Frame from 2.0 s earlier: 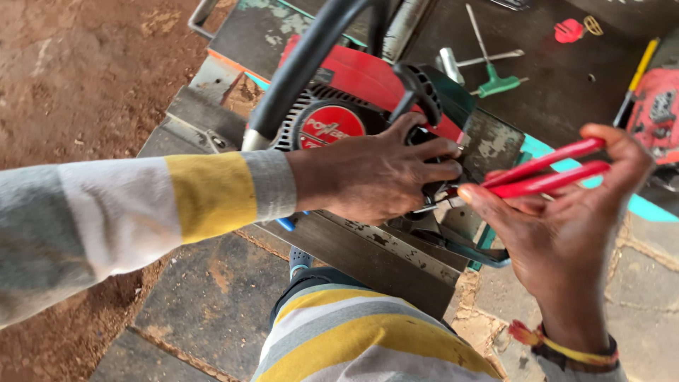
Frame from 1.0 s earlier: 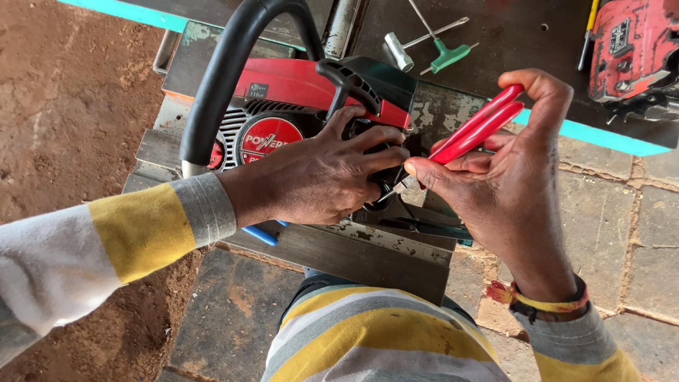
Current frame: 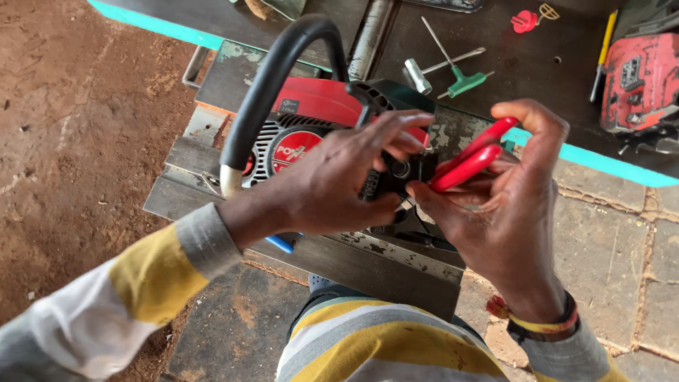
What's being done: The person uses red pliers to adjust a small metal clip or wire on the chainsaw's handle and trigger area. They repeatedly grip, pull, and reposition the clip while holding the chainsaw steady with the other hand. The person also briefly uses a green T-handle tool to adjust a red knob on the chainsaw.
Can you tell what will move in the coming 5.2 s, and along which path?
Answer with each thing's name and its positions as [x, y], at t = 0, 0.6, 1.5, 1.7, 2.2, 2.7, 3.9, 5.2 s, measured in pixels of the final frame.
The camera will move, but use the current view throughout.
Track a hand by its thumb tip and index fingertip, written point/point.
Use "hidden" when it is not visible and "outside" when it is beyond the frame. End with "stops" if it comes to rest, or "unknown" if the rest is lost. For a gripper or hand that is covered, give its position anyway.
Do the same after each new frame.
red-handled pliers: [451, 173] [463, 167] [492, 158] [534, 150] [513, 166] [497, 209] [501, 195] [483, 194]
red and black chainsaw: [331, 146] [322, 139] [319, 146] [323, 143] [330, 146] [321, 143] [334, 147] [317, 139]
left hand: [389, 197]/[422, 118] [383, 188]/[425, 168] [356, 243]/[362, 190] [350, 209]/[363, 186] [349, 219]/[362, 183] [336, 231]/[334, 199] [361, 242]/[359, 200] [353, 207]/[342, 208]
right hand: [416, 189]/[499, 110] [433, 174]/[536, 120] [508, 149]/[518, 135] [530, 159]/[536, 126] [551, 173]/[524, 118] [506, 233]/[509, 161] [494, 200]/[509, 169] [469, 212]/[499, 154]

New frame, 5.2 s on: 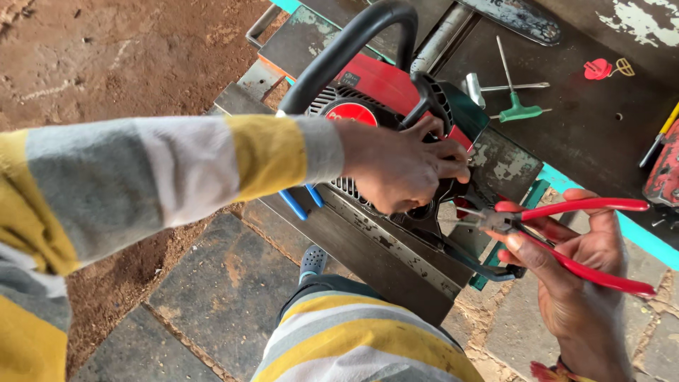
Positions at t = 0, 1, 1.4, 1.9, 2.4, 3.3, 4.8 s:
red-handled pliers: [536, 227] [517, 237] [508, 239] [503, 244] [498, 231] [498, 228] [507, 214]
left hand: [398, 204]/[387, 202] [401, 225]/[398, 213] [399, 231]/[390, 221] [407, 229]/[392, 218] [407, 225]/[394, 215] [399, 228]/[402, 220] [441, 191]/[446, 182]
right hand: [517, 241]/[564, 193] [494, 259]/[539, 211] [485, 243]/[531, 215] [486, 244]/[521, 225] [476, 231]/[511, 213] [471, 228]/[502, 208] [470, 208]/[491, 203]

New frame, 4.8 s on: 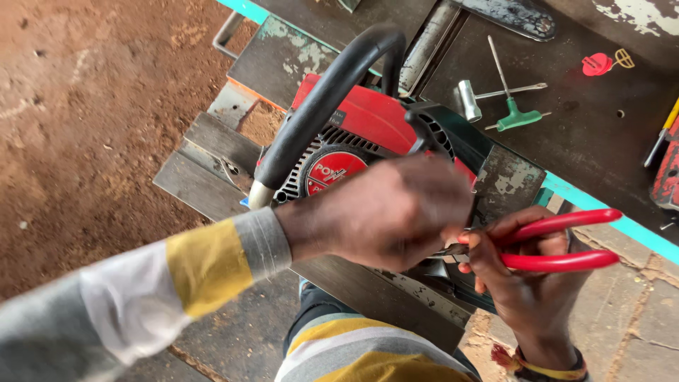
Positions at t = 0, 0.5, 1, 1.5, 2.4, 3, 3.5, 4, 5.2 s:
red-handled pliers: [515, 246] [522, 232] [533, 210] [504, 214] [446, 222] [452, 255] [424, 260] [420, 262] [466, 295]
left hand: [444, 241]/[448, 229] [634, 298]/[606, 258] [615, 249]/[564, 235] [589, 228]/[564, 221] [557, 225]/[527, 212] [559, 245]/[541, 229] [524, 245]/[529, 217] [517, 251]/[524, 224] [533, 231]/[508, 239]
right hand: [474, 242]/[495, 234] [456, 249]/[485, 202] [431, 238]/[450, 208] [509, 274]/[507, 234] [443, 274]/[451, 250] [444, 272]/[455, 248] [438, 266]/[447, 246] [449, 254]/[452, 230] [451, 248]/[449, 227]

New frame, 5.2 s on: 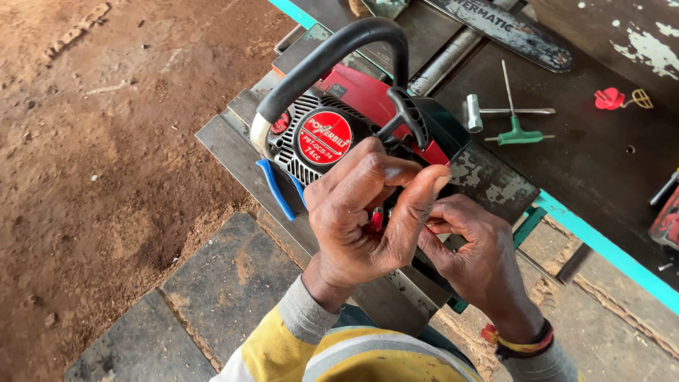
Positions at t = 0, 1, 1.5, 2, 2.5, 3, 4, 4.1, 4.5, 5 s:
red-handled pliers: [378, 218] [361, 209] [348, 206] [356, 208] [362, 210] [364, 207] [364, 216] [364, 215] [364, 211] [444, 197]
left hand: [442, 172]/[421, 177] [436, 158]/[412, 167] [425, 170]/[402, 173] [429, 172]/[405, 180] [434, 174]/[414, 177] [440, 177]/[415, 181] [432, 178]/[411, 177] [432, 178]/[408, 182] [426, 174]/[411, 178] [400, 163]/[387, 161]
right hand: [417, 232]/[420, 213] [388, 273]/[395, 276] [382, 269]/[389, 269] [381, 267]/[383, 250] [378, 268]/[379, 252] [377, 270]/[379, 260] [376, 271]/[377, 254] [376, 270]/[376, 254] [376, 269]/[373, 257] [433, 246]/[426, 215]

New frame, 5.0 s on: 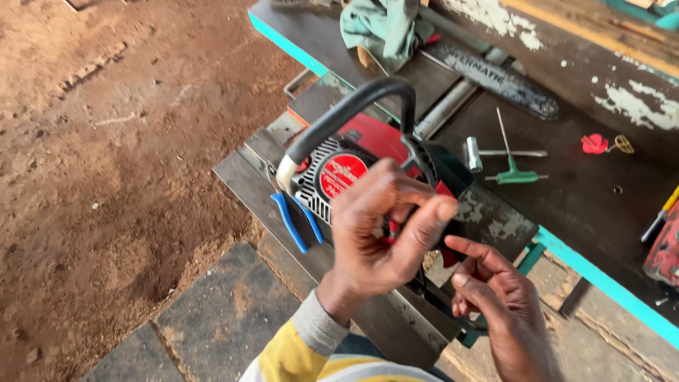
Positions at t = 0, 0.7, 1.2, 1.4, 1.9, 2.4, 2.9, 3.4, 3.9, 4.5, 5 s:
red-handled pliers: [476, 232] [538, 217] [547, 247] [530, 244] [525, 247] [507, 283] [509, 291] [520, 285] [508, 268] [485, 268] [475, 255]
red and black chainsaw: [380, 185] [383, 186] [382, 186] [371, 182] [370, 173] [377, 179] [378, 182] [372, 180] [379, 184] [384, 187] [385, 190]
left hand: [448, 204]/[434, 202] [414, 277]/[400, 231] [389, 297]/[397, 247] [389, 287]/[388, 227] [372, 249]/[387, 221] [374, 239]/[393, 221] [364, 242]/[388, 218] [369, 268]/[369, 233] [383, 257]/[385, 247] [382, 264]/[384, 254] [381, 267]/[387, 258]
right hand: [459, 277]/[449, 247] [508, 216]/[501, 209] [532, 243]/[535, 220] [523, 242]/[524, 219] [515, 254]/[519, 226] [496, 280]/[500, 258] [496, 295]/[502, 263] [500, 298]/[527, 243] [482, 275]/[515, 233] [467, 282]/[506, 247] [453, 264]/[483, 236]

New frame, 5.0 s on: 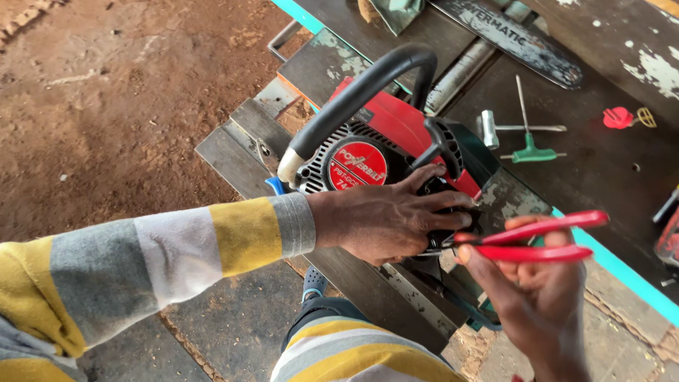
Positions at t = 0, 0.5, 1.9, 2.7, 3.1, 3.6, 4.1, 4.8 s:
red-handled pliers: [499, 244] [487, 224] [503, 237] [494, 232] [497, 230] [495, 231] [499, 233] [514, 235]
left hand: [396, 259]/[401, 249] [383, 266]/[397, 251] [396, 252]/[410, 242] [390, 255]/[407, 243] [402, 250]/[415, 234] [403, 252]/[430, 232] [400, 252]/[411, 237] [399, 251]/[417, 237]
right hand: [476, 254]/[505, 223] [454, 239]/[487, 208] [473, 251]/[504, 214] [461, 252]/[486, 218] [465, 246]/[489, 213] [466, 245]/[486, 217] [471, 245]/[494, 217] [479, 243]/[502, 217]

